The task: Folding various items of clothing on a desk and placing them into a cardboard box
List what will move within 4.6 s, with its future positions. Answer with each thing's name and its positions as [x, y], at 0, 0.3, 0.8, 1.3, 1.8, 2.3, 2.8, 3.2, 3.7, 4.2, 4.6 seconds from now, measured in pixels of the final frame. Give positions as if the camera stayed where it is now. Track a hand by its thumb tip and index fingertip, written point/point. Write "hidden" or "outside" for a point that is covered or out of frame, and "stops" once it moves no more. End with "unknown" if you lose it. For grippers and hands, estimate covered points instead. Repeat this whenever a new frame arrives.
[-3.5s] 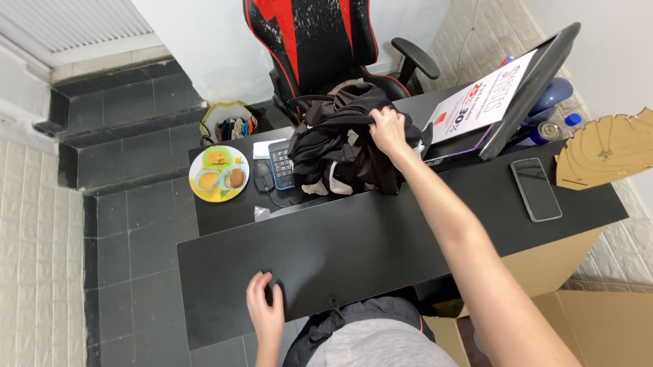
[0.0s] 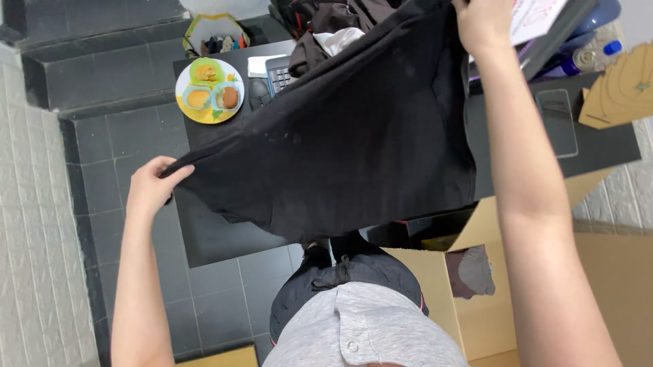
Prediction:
black sleeveless dress with lace: [352, 143] [344, 155] [356, 148] [348, 157] [345, 154] [345, 155] [338, 155] [331, 158] [347, 155] stops
left hand: [196, 171]/[184, 169] [192, 179]/[182, 176] [239, 197]/[230, 199] [214, 233]/[199, 244] [202, 164]/[214, 143] [207, 178]/[207, 176] [156, 184]/[154, 184] [144, 188]/[134, 183] [220, 217]/[196, 209] [210, 224]/[204, 228] [281, 244]/[286, 230]

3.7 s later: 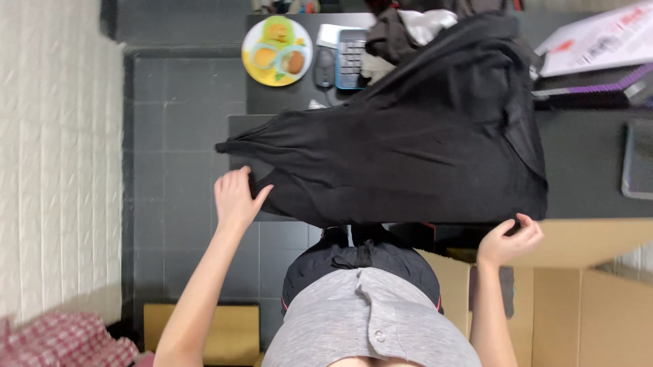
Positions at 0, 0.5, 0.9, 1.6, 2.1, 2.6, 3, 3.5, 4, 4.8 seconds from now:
black sleeveless dress with lace: [408, 153] [402, 152] [402, 157] [401, 168] [408, 171] [411, 156] [406, 151] [419, 145] [412, 142] [399, 171]
left hand: [268, 186]/[248, 174] [257, 190]/[251, 193] [321, 226]/[330, 214] [316, 220]/[344, 213] [297, 214]/[328, 200] [294, 189]/[312, 180] [285, 200]/[288, 196] [301, 179]/[298, 189] [342, 120]/[328, 99] [312, 143]/[327, 128]
right hand: [514, 226]/[517, 216] [488, 218]/[523, 217] [464, 241]/[466, 237] [480, 285]/[484, 271] [578, 255]/[561, 249] [567, 166]/[572, 151] [532, 192]/[543, 181] [515, 84]/[520, 64] [501, 50]/[502, 22] [520, 215]/[518, 193]

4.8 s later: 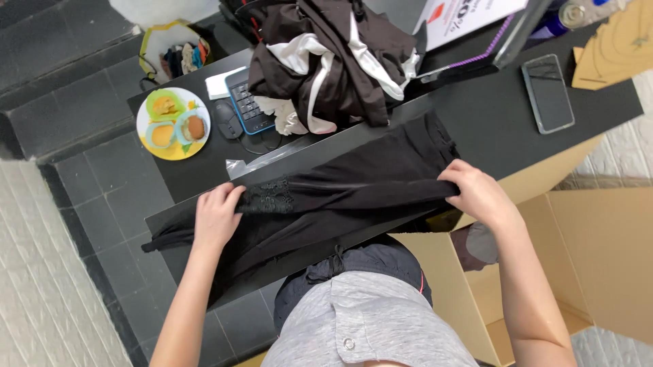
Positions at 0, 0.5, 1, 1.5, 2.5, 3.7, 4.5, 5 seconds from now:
black sleeveless dress with lace: [326, 204] [325, 210] [327, 207] [322, 215] [285, 218] [310, 216] [323, 199] [339, 205]
left hand: [237, 207]/[243, 189] [202, 239]/[214, 232] [238, 249]/[246, 232] [287, 236]/[292, 219] [213, 295]/[191, 299] [255, 260]/[233, 263] [356, 243]/[358, 218] [337, 182]/[333, 155]
right hand: [449, 201]/[440, 181] [440, 153]/[447, 137] [421, 162]/[458, 163] [385, 167]/[402, 154] [236, 249]/[224, 244] [256, 219]/[231, 222] [372, 184]/[350, 179] [373, 238]/[353, 230]

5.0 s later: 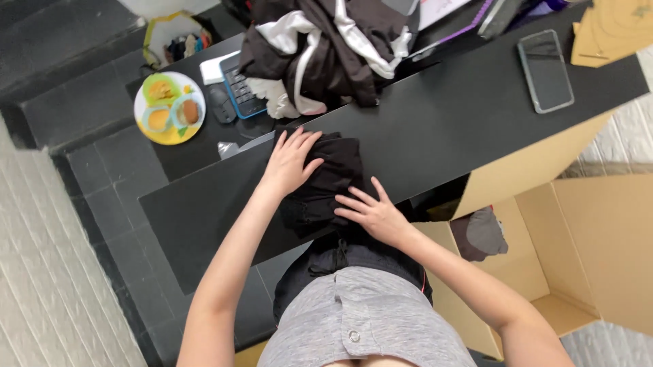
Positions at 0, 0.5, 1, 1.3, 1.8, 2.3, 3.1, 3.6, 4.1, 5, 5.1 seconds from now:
black sleeveless dress with lace: [324, 183] [344, 172] [358, 241] [396, 295] [464, 299] [488, 253] [483, 234] [476, 234] stops
dark brown, red and white zip jacket: [321, 51] [321, 51] [321, 51] [321, 51] [321, 51] [321, 51] [321, 51] [321, 51] [321, 51] [321, 51] [315, 33]
left hand: [321, 159]/[318, 132] [341, 188]/[309, 161] [371, 247]/[346, 229] [403, 297]/[385, 269] [471, 295]/[464, 271] [500, 243]/[486, 230] [466, 240]/[499, 224] [458, 241]/[489, 223] [460, 233]/[467, 214] [307, 202]/[289, 182] [307, 201]/[291, 181]
right hand: [359, 217]/[338, 208] [351, 199]/[386, 169] [371, 252]/[385, 237] [415, 323]/[425, 301] [476, 329]/[485, 318] [496, 271]/[493, 268] [470, 249]/[495, 235] [465, 252]/[489, 233] [497, 237]/[495, 228] [324, 59]/[363, 11] [320, 50]/[351, 13]

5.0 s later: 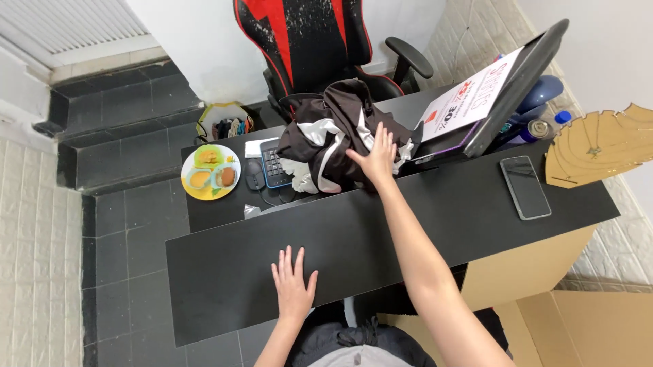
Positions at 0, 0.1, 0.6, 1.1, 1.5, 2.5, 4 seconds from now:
dark brown, red and white zip jacket: [342, 138] [342, 135] [351, 165] [352, 208] [336, 236] [341, 242] [333, 236]
left hand: [315, 272]/[302, 251] [315, 271]/[303, 250] [298, 193]/[299, 186] [333, 235]/[322, 214] [284, 271]/[280, 267] [340, 283]/[332, 275] [354, 277]/[346, 282]
right hand: [347, 154]/[381, 126] [345, 148]/[372, 125] [360, 227]/[360, 213] [379, 266]/[390, 238] [370, 234]/[371, 227] [415, 214]/[413, 209] [356, 264]/[365, 260]

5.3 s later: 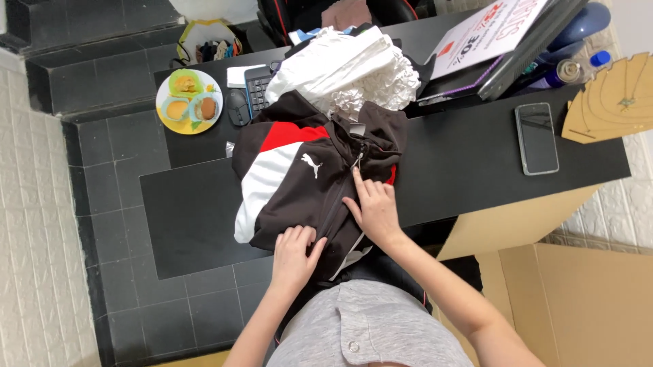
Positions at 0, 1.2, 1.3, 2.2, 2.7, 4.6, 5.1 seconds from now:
dark brown, red and white zip jacket: [321, 183] [325, 199] [329, 203] [365, 245] [422, 289] [438, 166] [353, 167]
left hand: [325, 238]/[313, 243] [327, 175]/[325, 156] [327, 180]/[327, 152] [359, 215]/[356, 204] [380, 284]/[374, 261] unknown
right hand: [345, 195]/[353, 169] [396, 207]/[398, 210] [392, 217]/[401, 217] [428, 299]/[426, 272] outside/[512, 353] [431, 295]/[449, 293] [301, 258]/[294, 240]

